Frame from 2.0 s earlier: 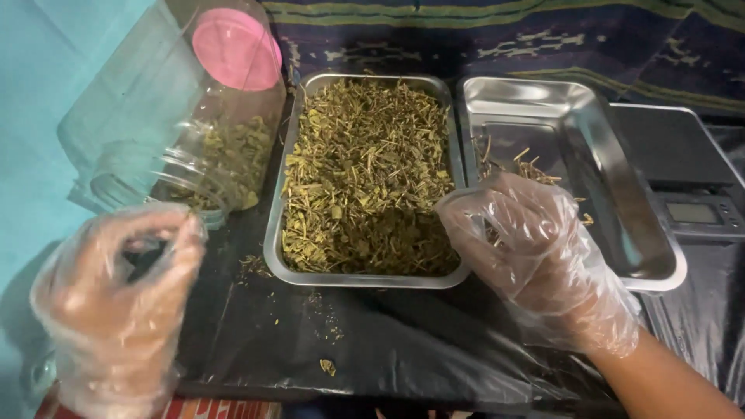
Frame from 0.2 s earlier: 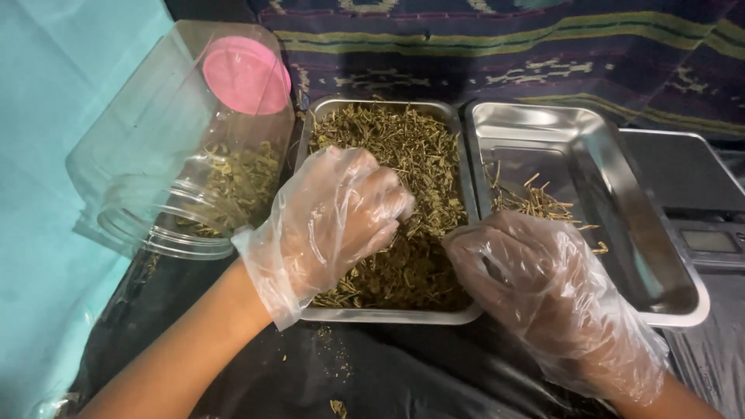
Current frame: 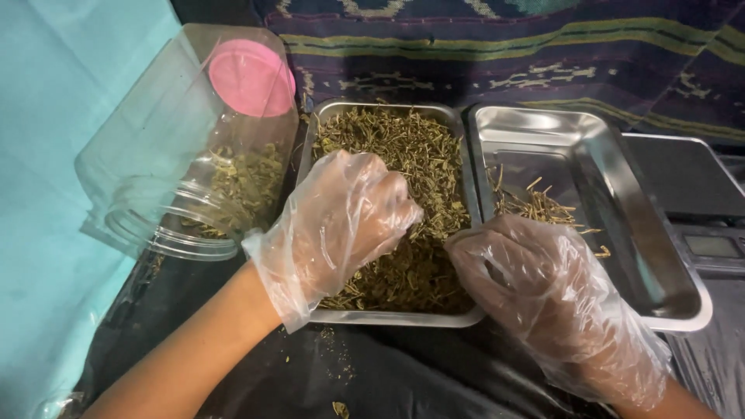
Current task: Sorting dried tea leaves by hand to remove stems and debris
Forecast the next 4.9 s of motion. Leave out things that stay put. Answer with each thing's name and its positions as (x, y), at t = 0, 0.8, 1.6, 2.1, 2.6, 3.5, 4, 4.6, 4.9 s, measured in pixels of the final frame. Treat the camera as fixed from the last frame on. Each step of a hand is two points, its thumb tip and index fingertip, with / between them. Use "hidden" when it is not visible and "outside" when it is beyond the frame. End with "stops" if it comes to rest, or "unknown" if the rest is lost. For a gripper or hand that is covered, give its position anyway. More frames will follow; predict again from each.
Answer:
small dried tea leaf: hidden hidden hidden hidden (447, 242) (470, 245) (454, 244) (354, 256) (228, 249)
left hand: (376, 219)/(390, 217) (379, 220)/(388, 223) (372, 217)/(371, 227) (394, 212)/(394, 208) (443, 240)/(440, 225) (461, 248)/(454, 241) (430, 237)/(425, 236) (297, 258)/(332, 255) (223, 256)/(211, 263)
right hand: (507, 247)/(483, 282) (457, 261)/(457, 250) (462, 260)/(462, 252) (458, 255)/(447, 230) (464, 245)/(458, 240) (476, 254)/(475, 245) (468, 255)/(467, 245) (478, 259)/(469, 255) (483, 241)/(465, 238)

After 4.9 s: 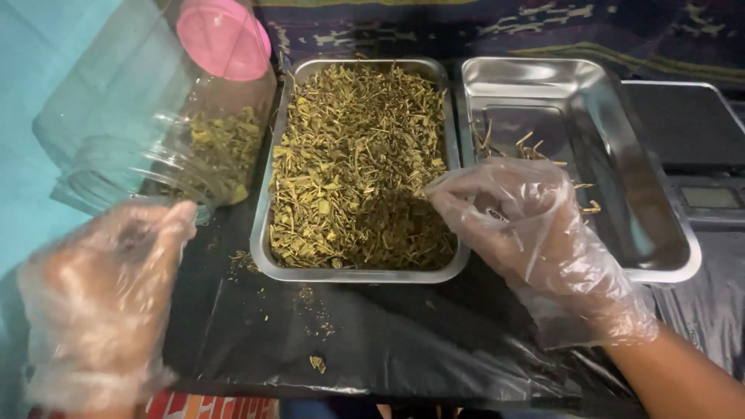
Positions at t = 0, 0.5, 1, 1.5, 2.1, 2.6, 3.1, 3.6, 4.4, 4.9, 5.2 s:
dried green tea leaf sprig: hidden hidden hidden hidden hidden (354, 151) (389, 186) (386, 179) (394, 205) (400, 203) (310, 219)
left hand: (192, 214)/(182, 222) (200, 198)/(189, 227) (231, 155)/(206, 133) (276, 116)/(262, 141) (334, 144)/(351, 133) (339, 129)/(333, 128) (375, 183)/(378, 164) (374, 174)/(368, 176) (396, 215)/(392, 176) (388, 211)/(393, 193) (301, 240)/(300, 217)
right hand: (452, 189)/(431, 185) (440, 206)/(436, 198) (437, 197)/(438, 197) (436, 195)/(436, 200) (389, 180)/(382, 160) (364, 169)/(354, 165) (409, 187)/(411, 185) (412, 178)/(412, 158) (419, 214)/(414, 199) (426, 185)/(425, 179) (432, 162)/(430, 161)

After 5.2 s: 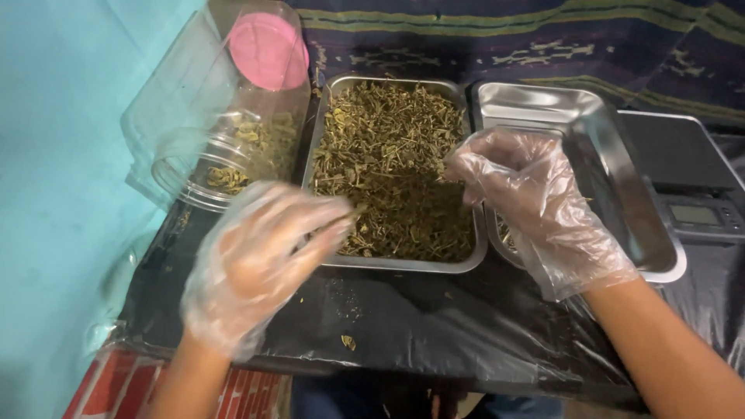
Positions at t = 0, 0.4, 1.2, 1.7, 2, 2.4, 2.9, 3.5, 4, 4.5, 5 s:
dried green tea leaf sprig: (357, 211) (249, 194) hidden hidden hidden hidden hidden hidden hidden hidden hidden
thin brown tea stem: hidden hidden hidden hidden hidden hidden (424, 186) (431, 180) (538, 170) hidden hidden
left hand: (350, 227)/(348, 209) (240, 190)/(227, 206) (252, 224)/(246, 260) (391, 164)/(408, 139) (377, 166)/(387, 150) (373, 138)/(371, 145) (397, 174)/(393, 181) (404, 162)/(399, 188) (392, 147)/(386, 172) (396, 151)/(391, 166) (397, 153)/(392, 162)
right hand: (461, 169)/(459, 168) (456, 172)/(452, 172) (453, 165)/(447, 178) (487, 139)/(460, 153) (468, 154)/(455, 151) (455, 160)/(442, 160) (426, 195)/(421, 186) (443, 177)/(438, 181) (549, 180)/(552, 172) (510, 156)/(508, 151) (414, 191)/(413, 185)

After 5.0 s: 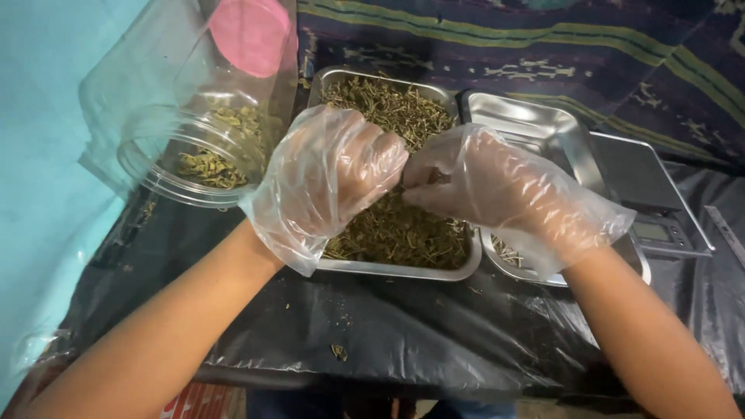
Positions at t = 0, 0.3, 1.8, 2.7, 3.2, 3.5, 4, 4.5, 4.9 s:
small dried tea leaf: hidden hidden hidden (438, 206) (444, 195) (443, 200) (447, 199) (448, 197) (283, 199)
left hand: (397, 153)/(394, 162) (401, 155)/(399, 159) (414, 189)/(423, 166) (420, 185)/(398, 196) (426, 188)/(429, 183) (437, 202)/(431, 184) (426, 183)/(444, 189) (420, 177)/(459, 178) (258, 298)/(253, 199)
right hand: (411, 194)/(407, 188) (425, 172)/(418, 178) (462, 213)/(463, 217) (455, 202)/(453, 215) (455, 187)/(460, 208) (454, 205)/(452, 216) (443, 215)/(444, 215) (448, 206)/(453, 216) (462, 195)/(455, 212)

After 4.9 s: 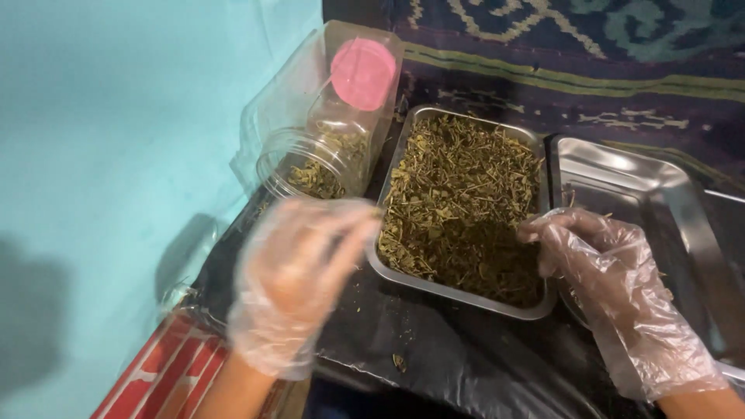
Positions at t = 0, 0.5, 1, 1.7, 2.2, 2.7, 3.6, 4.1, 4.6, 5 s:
small dried tea leaf: (382, 213) (324, 178) hidden hidden hidden hidden hidden hidden hidden hidden
thin brown tea stem: hidden hidden hidden hidden hidden (506, 231) (595, 258) hidden hidden hidden
left hand: (351, 292)/(358, 210) (317, 186)/(322, 179) (322, 242)/(318, 277) (483, 209)/(484, 199) (462, 206)/(452, 212) (486, 231)/(488, 210) (468, 220)/(453, 221) (457, 217)/(448, 221) (456, 206)/(454, 213) (469, 213)/(465, 207)
right hand: (543, 233)/(534, 249) (533, 233)/(524, 246) (542, 232)/(534, 250) (532, 230)/(527, 234) (510, 233)/(500, 223) (515, 240)/(513, 235) (599, 252)/(608, 246) (535, 259)/(563, 247) (504, 228)/(503, 216) (581, 297)/(480, 259)

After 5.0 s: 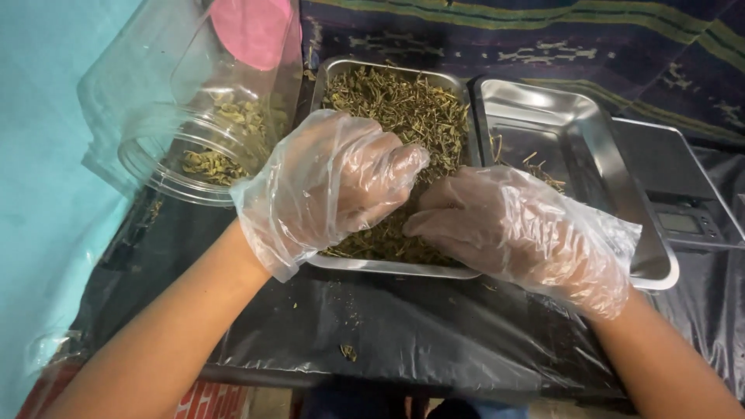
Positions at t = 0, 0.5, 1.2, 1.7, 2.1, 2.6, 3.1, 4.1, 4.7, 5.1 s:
left hand: (399, 175)/(394, 169) (409, 187)/(398, 165) (419, 193)/(398, 184) (412, 184)/(423, 165) (421, 173)/(402, 194) (422, 169)/(416, 177) (428, 177)/(377, 199) (414, 184)/(410, 188) (430, 190)/(421, 180) (455, 184)/(457, 172)
right hand: (521, 262)/(416, 226) (530, 246)/(429, 221) (466, 214)/(444, 209) (462, 208)/(453, 185) (446, 201)/(448, 188) (480, 239)/(448, 187) (487, 158)/(477, 162) (489, 172)/(490, 180) (500, 162)/(495, 163) (462, 203)/(459, 196)

